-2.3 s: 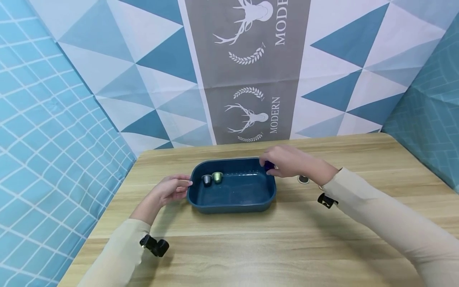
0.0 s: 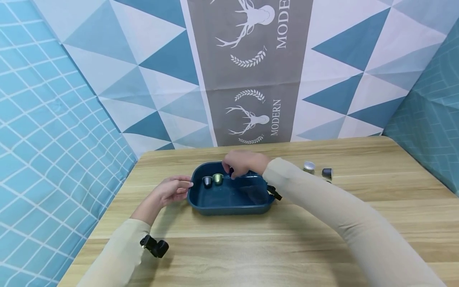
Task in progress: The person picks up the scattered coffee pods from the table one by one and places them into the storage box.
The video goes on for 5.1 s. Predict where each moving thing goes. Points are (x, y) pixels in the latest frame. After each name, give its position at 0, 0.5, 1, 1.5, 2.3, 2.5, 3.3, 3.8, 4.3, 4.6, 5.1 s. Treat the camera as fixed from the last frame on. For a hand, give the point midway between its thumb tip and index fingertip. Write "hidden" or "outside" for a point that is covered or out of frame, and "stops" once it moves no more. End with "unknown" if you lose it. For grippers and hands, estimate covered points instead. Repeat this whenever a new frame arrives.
right hand: (227, 177) (222, 179) (220, 181) (221, 182) (220, 179) (224, 178) (245, 173) (260, 171) (280, 172) (293, 174) (308, 179)

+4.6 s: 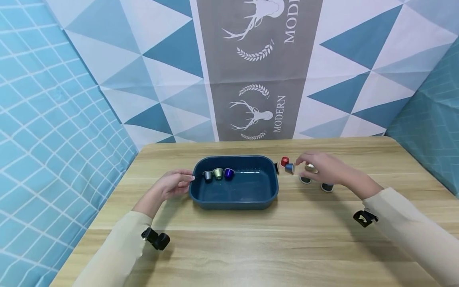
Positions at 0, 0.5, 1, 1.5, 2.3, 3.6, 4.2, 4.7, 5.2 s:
black coffee pod with silver rim: (327, 187) (327, 187) (327, 187) (327, 184) (328, 184) (322, 179) (315, 177) (308, 174) (301, 170)
right hand: (296, 171) (311, 176) (317, 182) (320, 187) (321, 189) (315, 183) (309, 181) (301, 178) (294, 175)

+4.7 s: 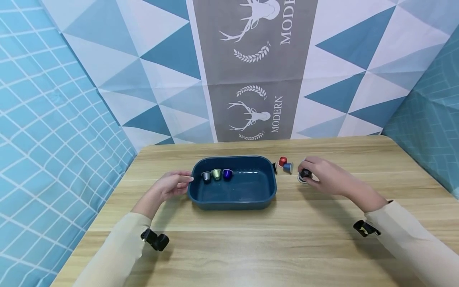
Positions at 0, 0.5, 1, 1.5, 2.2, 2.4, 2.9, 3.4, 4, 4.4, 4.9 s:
black coffee pod with silver rim: (306, 173) (298, 169) (291, 165) (281, 163) (265, 161) (260, 161) (251, 160) (242, 161) (236, 167) (237, 172) (236, 176)
right hand: (299, 177) (292, 174) (284, 171) (275, 168) (258, 166) (254, 166) (244, 165) (237, 165) (234, 167) (231, 168) (226, 170)

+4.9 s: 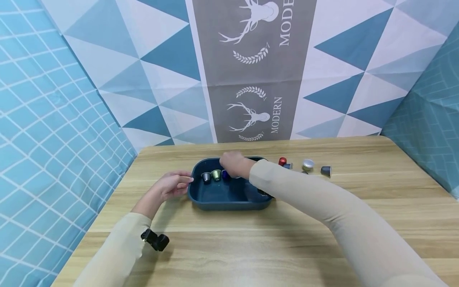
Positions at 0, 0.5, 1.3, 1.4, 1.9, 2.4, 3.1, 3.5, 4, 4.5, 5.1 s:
right hand: (226, 170) (224, 170) (239, 174) (242, 174) (255, 169) (276, 169) (294, 172) (298, 174) (298, 178) stops

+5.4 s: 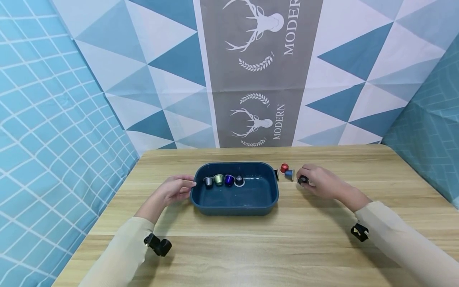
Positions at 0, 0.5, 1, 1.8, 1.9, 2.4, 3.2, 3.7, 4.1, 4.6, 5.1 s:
black coffee pod with silver rim: (303, 179) (301, 178) (294, 171) (278, 164) (276, 164) (267, 164) (251, 167) (239, 168) (231, 172) (219, 178) (211, 187)
right hand: (297, 182) (295, 181) (288, 174) (272, 168) (269, 168) (260, 167) (243, 171) (232, 171) (224, 175) (212, 181) (203, 190)

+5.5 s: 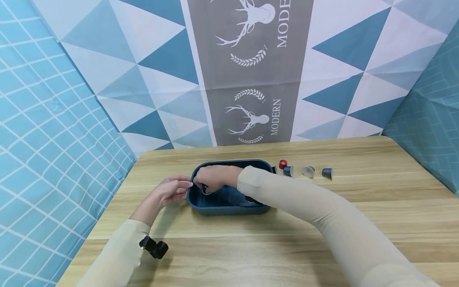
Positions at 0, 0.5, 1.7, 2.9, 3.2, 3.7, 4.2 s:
right hand: (198, 192) (198, 192) (216, 183) (257, 170) (264, 165) (273, 168) (270, 172)

